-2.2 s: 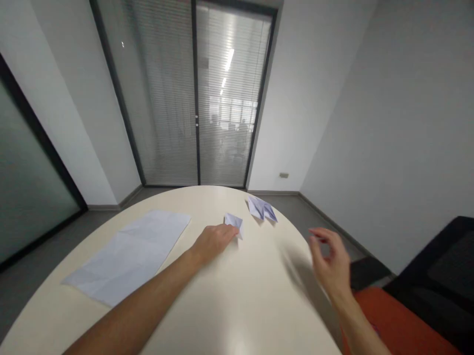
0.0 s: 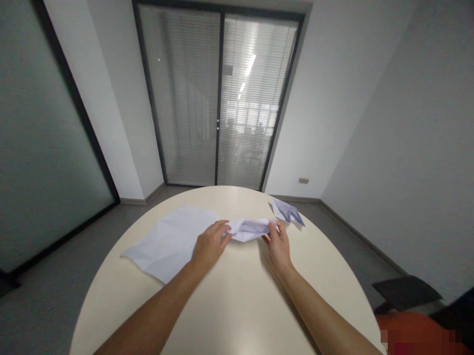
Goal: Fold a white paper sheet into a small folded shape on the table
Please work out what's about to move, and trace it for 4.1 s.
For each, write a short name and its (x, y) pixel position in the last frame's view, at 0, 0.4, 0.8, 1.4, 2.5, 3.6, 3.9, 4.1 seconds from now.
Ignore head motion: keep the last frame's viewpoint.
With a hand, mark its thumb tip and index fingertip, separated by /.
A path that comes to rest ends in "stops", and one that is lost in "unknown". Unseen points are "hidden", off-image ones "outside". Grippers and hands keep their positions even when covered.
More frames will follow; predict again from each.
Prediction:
white folded paper sheet: (248, 230) (247, 232) (238, 229) (238, 224) (243, 237) (232, 247) (235, 233) (245, 255)
left hand: (229, 235)/(231, 229) (224, 223)/(222, 226) (217, 218)/(216, 222) (213, 214)/(212, 222) (219, 218)/(227, 221) (194, 206)/(194, 213) (190, 211)/(188, 210) (201, 214)/(200, 212)
right hand: (270, 222)/(268, 223) (271, 221)/(275, 221) (260, 230)/(256, 225) (266, 226)/(266, 228) (257, 241)/(258, 232) (259, 258)/(250, 239) (268, 240)/(265, 220) (277, 246)/(266, 226)

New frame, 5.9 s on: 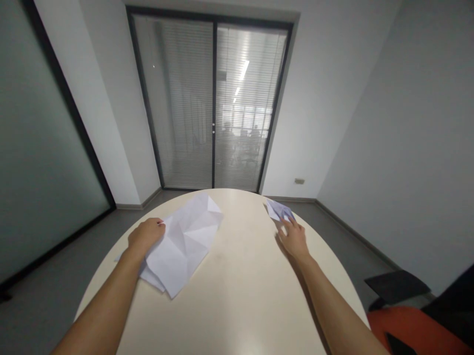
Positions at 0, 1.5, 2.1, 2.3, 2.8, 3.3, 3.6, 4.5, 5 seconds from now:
white folded paper sheet: (185, 242) (154, 240) stops
white folded paper sheet: (276, 211) (225, 228) (231, 229) (230, 230) (227, 228) (227, 228) (231, 230) (234, 231) (223, 225)
left hand: (163, 225)/(163, 225) (216, 229)/(210, 211) (217, 234)/(208, 213) (216, 227)/(213, 222) (210, 219)/(211, 220) (205, 227)/(204, 224) (211, 229)/(213, 226) (217, 231)/(223, 225) (202, 227)/(205, 222)
right hand: (282, 229)/(281, 219) (240, 240)/(247, 243) (253, 225)/(257, 230) (254, 225)/(259, 230) (251, 233)/(245, 228) (248, 235)/(247, 229) (255, 234)/(251, 231) (257, 231)/(253, 230) (250, 233)/(249, 233)

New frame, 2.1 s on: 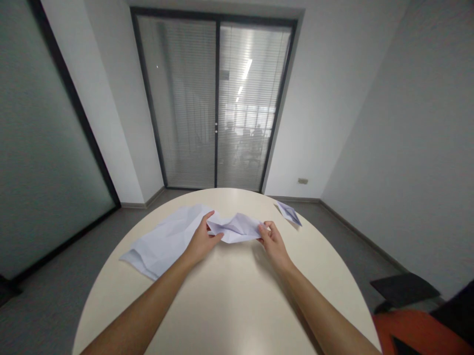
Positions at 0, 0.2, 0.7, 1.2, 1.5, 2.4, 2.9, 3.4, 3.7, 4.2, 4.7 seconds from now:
white folded paper sheet: (237, 229) (236, 230) (234, 228) (233, 228) (237, 230) (241, 231) (229, 225) (221, 223) (225, 231) (230, 234) (233, 235)
left hand: (223, 233)/(214, 212) (223, 227)/(219, 222) (216, 219)/(217, 219) (211, 226)/(210, 224) (218, 229)/(219, 226) (224, 231)/(229, 225) (208, 227)/(211, 222) (200, 220)/(207, 217) (205, 218)/(214, 216) (209, 219)/(216, 215) (211, 219)/(217, 218)
right hand: (259, 225)/(263, 230) (261, 225)/(266, 230) (258, 233)/(251, 228) (255, 235)/(253, 230) (261, 234)/(257, 231) (263, 232)/(259, 231) (256, 233)/(256, 233) (261, 232)/(263, 232) (255, 236)/(257, 228) (260, 233)/(253, 229) (257, 241)/(247, 238)

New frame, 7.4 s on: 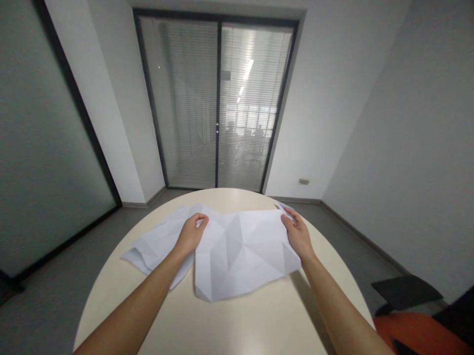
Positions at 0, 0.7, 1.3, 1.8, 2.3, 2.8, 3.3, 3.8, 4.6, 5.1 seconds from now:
white folded paper sheet: (243, 251) (211, 235) (190, 234) (180, 238) stops
white folded paper sheet: (287, 209) (287, 209) (287, 209) (285, 213) (237, 228) (241, 231) (240, 233) (252, 236) (246, 237) (247, 236)
left hand: (210, 217)/(209, 219) (172, 213)/(172, 215) (203, 233)/(203, 219) (212, 235)/(206, 222) (228, 230)/(218, 213) (230, 232)/(230, 227) (217, 227)/(225, 234) (232, 236)/(235, 222) (224, 227)/(225, 227) (226, 229)/(227, 228)
right hand: (281, 214)/(282, 209) (250, 216)/(246, 211) (258, 216)/(253, 208) (295, 221)/(294, 223) (250, 241)/(246, 226) (257, 241)/(250, 231) (255, 235)/(249, 232) (269, 223)/(265, 218) (266, 234)/(256, 234) (261, 235)/(257, 237)

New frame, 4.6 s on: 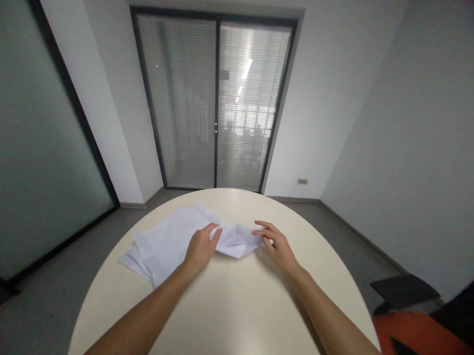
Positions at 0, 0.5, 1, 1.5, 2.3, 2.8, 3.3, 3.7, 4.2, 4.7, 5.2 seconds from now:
white folded paper sheet: (238, 241) (239, 239) (233, 225) (238, 231) (245, 243) (243, 234) (241, 250) (227, 233) (180, 232) (175, 237) (170, 234)
left hand: (220, 229)/(222, 228) (222, 230)/(224, 229) (210, 219)/(209, 219) (218, 220)/(218, 221) (226, 231)/(227, 231) (211, 217)/(210, 218) (225, 224)/(225, 226) (196, 209)/(195, 211) (147, 227)/(140, 216) (196, 250)/(199, 223) (201, 241)/(195, 227)
right hand: (263, 235)/(253, 235) (258, 236)/(254, 238) (275, 225)/(274, 229) (256, 240)/(253, 225) (262, 228)/(253, 226) (270, 222)/(264, 222) (259, 225)/(252, 231) (262, 213)/(259, 217) (218, 205)/(218, 194) (220, 219)/(218, 214) (242, 231)/(240, 225)

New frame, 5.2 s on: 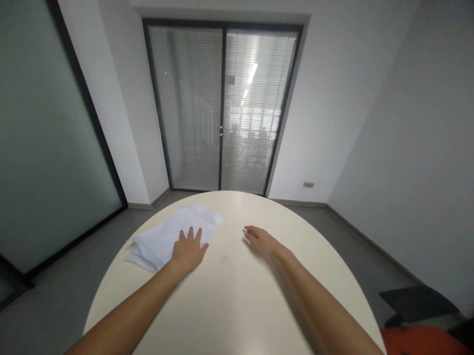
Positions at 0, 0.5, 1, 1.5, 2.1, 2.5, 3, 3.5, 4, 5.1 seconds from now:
white folded paper sheet: (176, 235) (168, 226) stops
flat creased white paper sheet: (136, 259) (135, 242) stops
left hand: (205, 243)/(199, 228) (202, 232)/(198, 220) (229, 240)/(229, 229) (229, 239)/(228, 228) unknown

